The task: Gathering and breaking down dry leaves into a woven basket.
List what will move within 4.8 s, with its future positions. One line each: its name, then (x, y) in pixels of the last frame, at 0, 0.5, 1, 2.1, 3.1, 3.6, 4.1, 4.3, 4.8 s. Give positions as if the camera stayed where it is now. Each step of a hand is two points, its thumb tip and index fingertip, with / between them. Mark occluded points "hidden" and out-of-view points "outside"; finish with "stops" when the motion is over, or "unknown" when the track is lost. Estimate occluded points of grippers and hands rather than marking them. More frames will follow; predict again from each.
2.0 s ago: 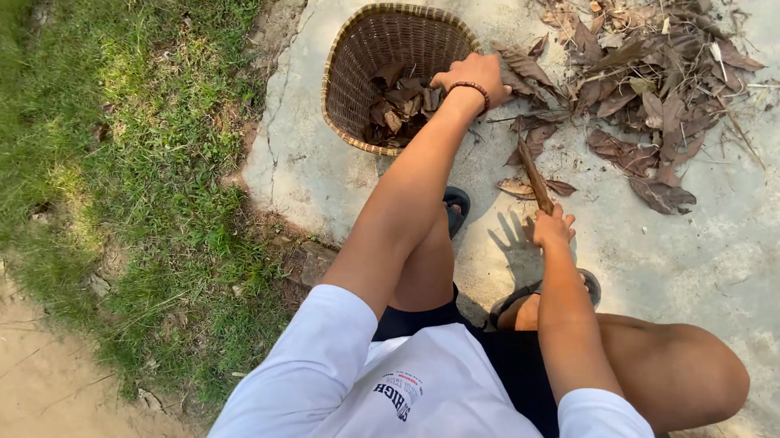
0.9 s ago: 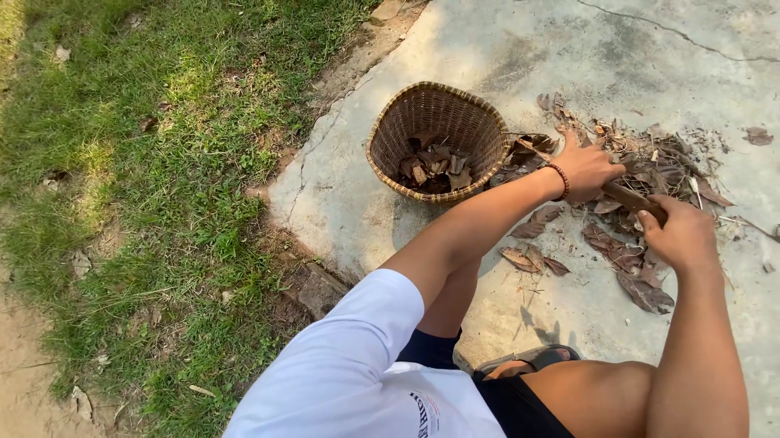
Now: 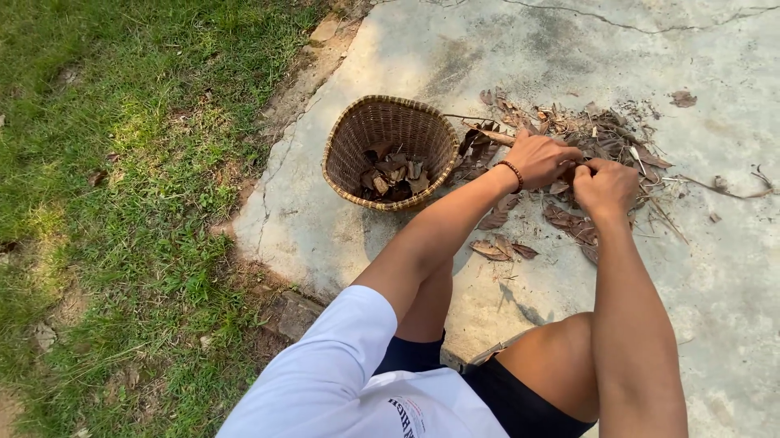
long brown dry leaf: (575, 168) (588, 156) (594, 171) (517, 73) (537, 135) (548, 144) (542, 159) stops
thin twig with dry leaves: hidden hidden hidden (581, 135) (519, 199) (541, 240) (540, 246) (539, 247) (532, 248)
left hand: (571, 165)/(574, 159) (583, 160)/(589, 154) (585, 167)/(599, 163) (490, 63)/(489, 67) (534, 132)/(513, 128) (544, 150)/(541, 151) stops
right hand: (584, 169)/(585, 165) (601, 155)/(590, 166) (619, 165)/(616, 167) (487, 166)/(495, 164) (562, 154)/(560, 146) (553, 161)/(553, 152) (550, 160)/(553, 153) (553, 160)/(555, 161) (543, 159)/(551, 156)

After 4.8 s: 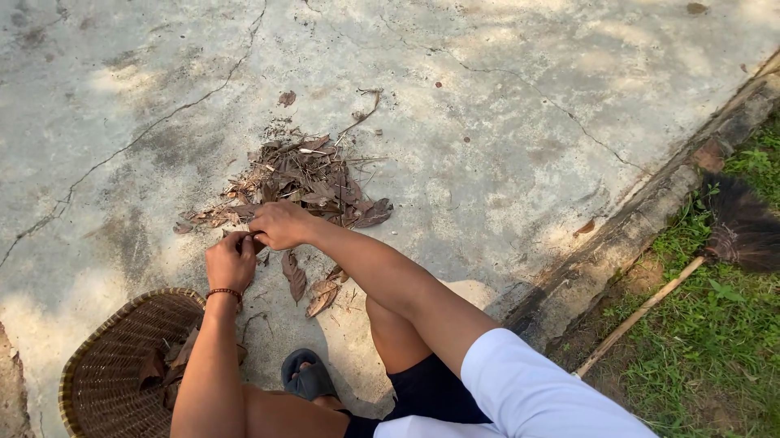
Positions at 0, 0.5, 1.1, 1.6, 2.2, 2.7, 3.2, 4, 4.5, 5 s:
long brown dry leaf: (253, 241) (247, 240) (238, 245) (229, 243) (244, 254) (241, 245) (245, 231) hidden hidden hidden
thin twig with dry leaves: (333, 279) (331, 283) (324, 289) (322, 286) (326, 271) (330, 266) (330, 260) (350, 253) (281, 298) (273, 321)
curled brown dry leaf: hidden hidden hidden hidden hidden hidden hidden hidden (250, 193) (292, 172)
left hand: (249, 236)/(248, 233) (241, 232)/(241, 232) (232, 233)/(237, 228) (233, 236)/(230, 233) (247, 256)/(243, 256) (238, 249)/(238, 252) (247, 248)/(246, 243) (157, 350)/(160, 361) (253, 270)/(229, 254) (281, 248)/(274, 267)
right hand: (258, 239)/(260, 230) (256, 228)/(268, 233) (236, 230)/(253, 237) (234, 238)/(255, 239) (258, 251)/(262, 250) (255, 232)/(258, 233) (269, 215)/(269, 212) (312, 180)/(318, 182) (245, 167)/(249, 180) (300, 150)/(292, 160)

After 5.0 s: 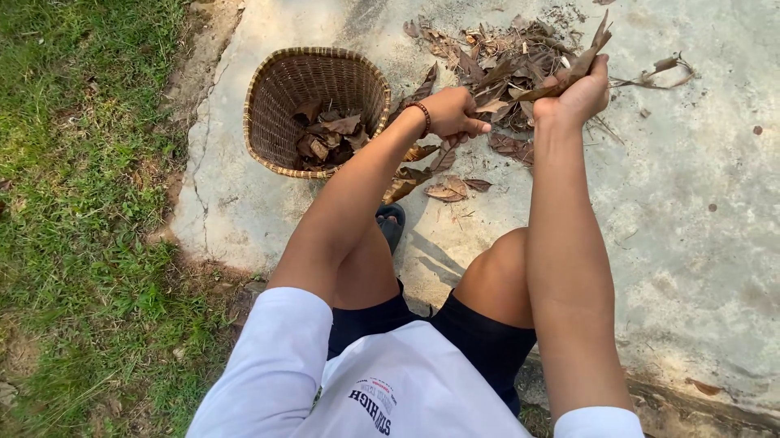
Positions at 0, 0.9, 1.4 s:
thin twig with dry leaves: (412, 173) (381, 72) hidden
curled brown dry leaf: (573, 71) (497, 88) hidden
left hand: (489, 131)/(464, 139) (311, 24)/(324, 56) (296, 25)/(303, 26)
right hand: (609, 55)/(590, 59) (521, 83)/(510, 81) (372, 134)/(378, 132)

